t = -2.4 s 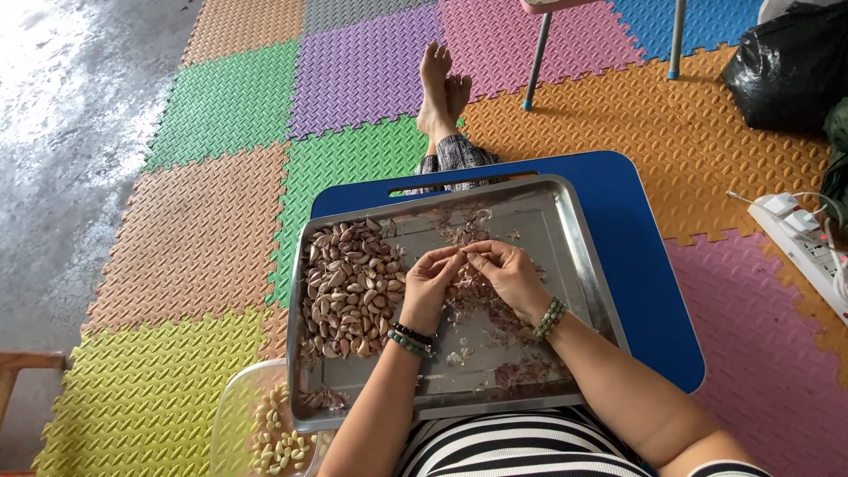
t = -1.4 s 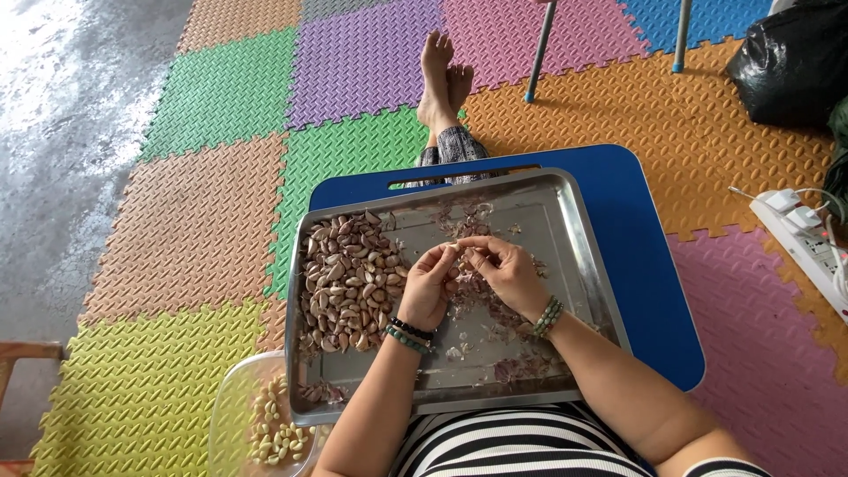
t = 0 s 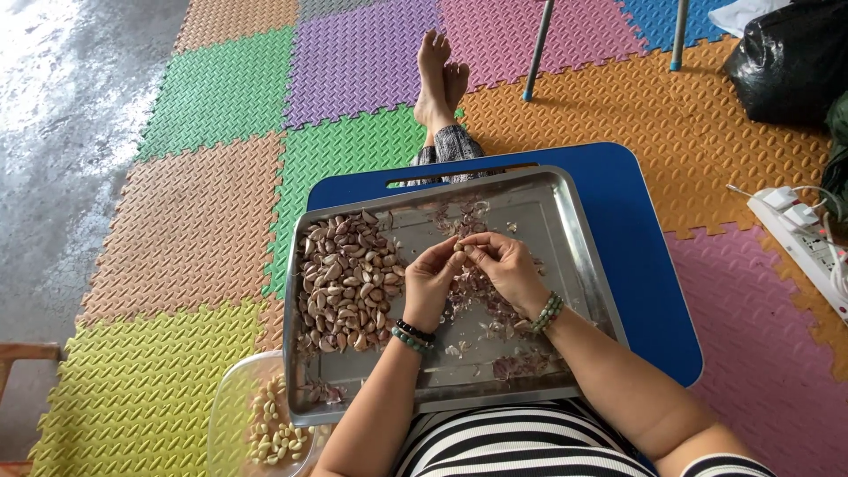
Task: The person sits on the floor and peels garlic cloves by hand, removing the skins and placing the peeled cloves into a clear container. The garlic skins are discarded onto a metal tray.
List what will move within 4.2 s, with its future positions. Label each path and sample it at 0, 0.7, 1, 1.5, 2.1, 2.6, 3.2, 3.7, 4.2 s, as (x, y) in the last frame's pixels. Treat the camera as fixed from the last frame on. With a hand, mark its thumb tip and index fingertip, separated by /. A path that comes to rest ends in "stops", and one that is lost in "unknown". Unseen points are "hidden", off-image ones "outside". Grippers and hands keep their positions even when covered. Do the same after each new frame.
left hand: (462, 253)/(457, 240) (443, 244)/(449, 238) (450, 249)/(453, 243) stops

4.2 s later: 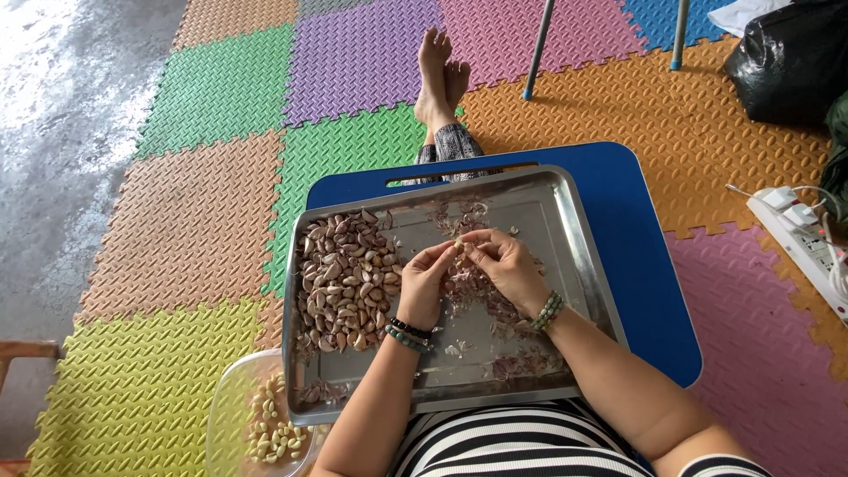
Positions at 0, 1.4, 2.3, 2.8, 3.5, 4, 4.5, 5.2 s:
garlic clove: (458, 245) (454, 247) (457, 247) (458, 246) (461, 246) (452, 246) (424, 237) (234, 359)
left hand: (455, 248)/(454, 243) (461, 253)/(452, 238) (461, 255)/(454, 241) (461, 255)/(453, 240) (462, 255)/(456, 239) (450, 250)/(449, 234) (420, 242)/(420, 227) (250, 343)/(238, 334)

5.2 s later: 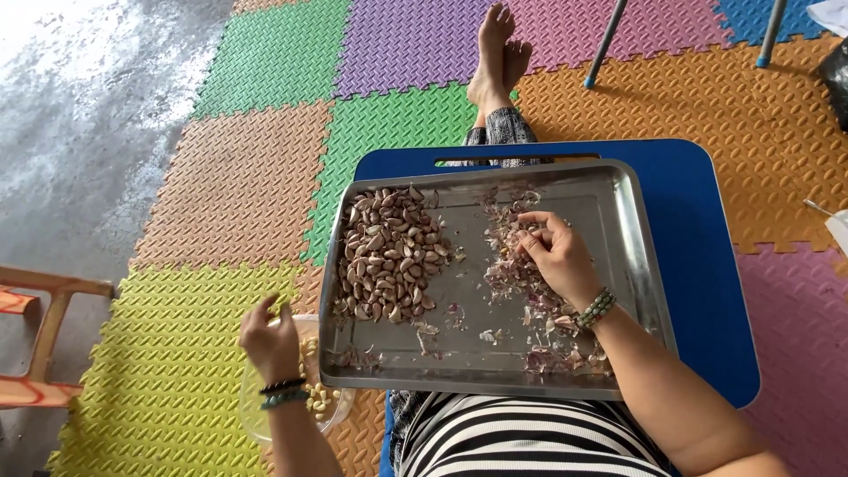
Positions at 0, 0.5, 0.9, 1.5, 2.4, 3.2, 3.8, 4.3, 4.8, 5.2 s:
garlic clove: hidden hidden hidden (497, 224) (513, 230) (516, 229) (519, 230) (518, 228) (512, 230) (512, 233)
left hand: (290, 306)/(279, 296) (436, 225)/(428, 224) (446, 226)/(435, 221) (494, 222)/(495, 220) (510, 231)/(506, 230) stops

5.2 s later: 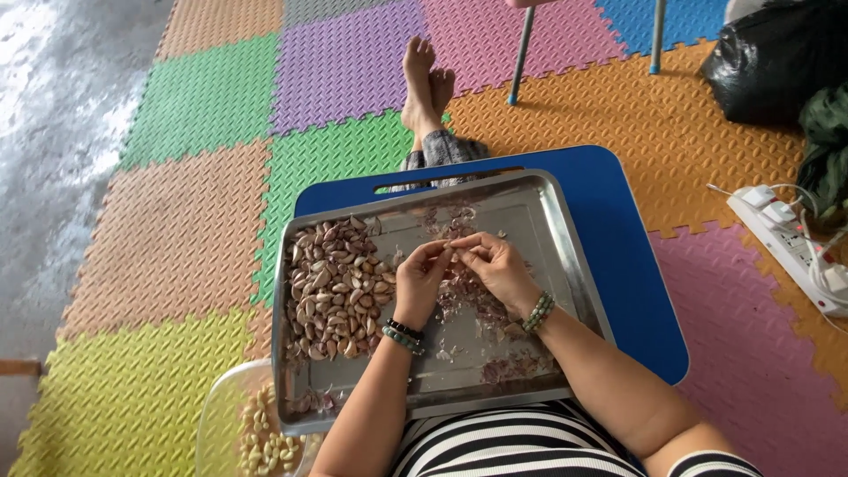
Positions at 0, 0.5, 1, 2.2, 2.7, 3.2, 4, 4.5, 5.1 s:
garlic clove: (449, 248) (428, 239) (445, 246) stops
left hand: (449, 251)/(448, 243) (425, 242)/(426, 235) (444, 249)/(441, 239) (443, 247)/(445, 236) (445, 250)/(447, 239) stops

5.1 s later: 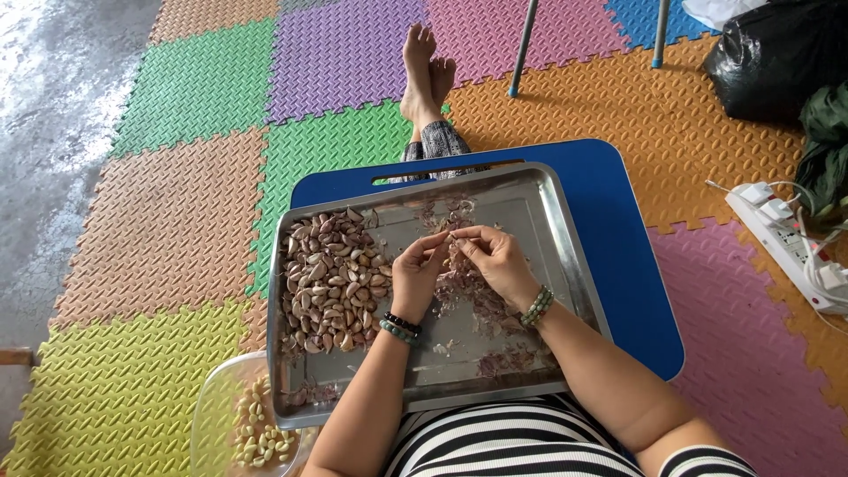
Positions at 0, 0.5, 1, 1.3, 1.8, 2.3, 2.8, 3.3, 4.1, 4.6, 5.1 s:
left hand: (450, 246)/(448, 235) (448, 246)/(445, 235) (450, 243)/(449, 234) (453, 245)/(449, 236) (452, 248)/(448, 232) (435, 240)/(438, 228) (443, 243)/(439, 234) (445, 246)/(442, 236) (433, 237)/(433, 228) (443, 242)/(443, 232) (446, 246)/(445, 236)

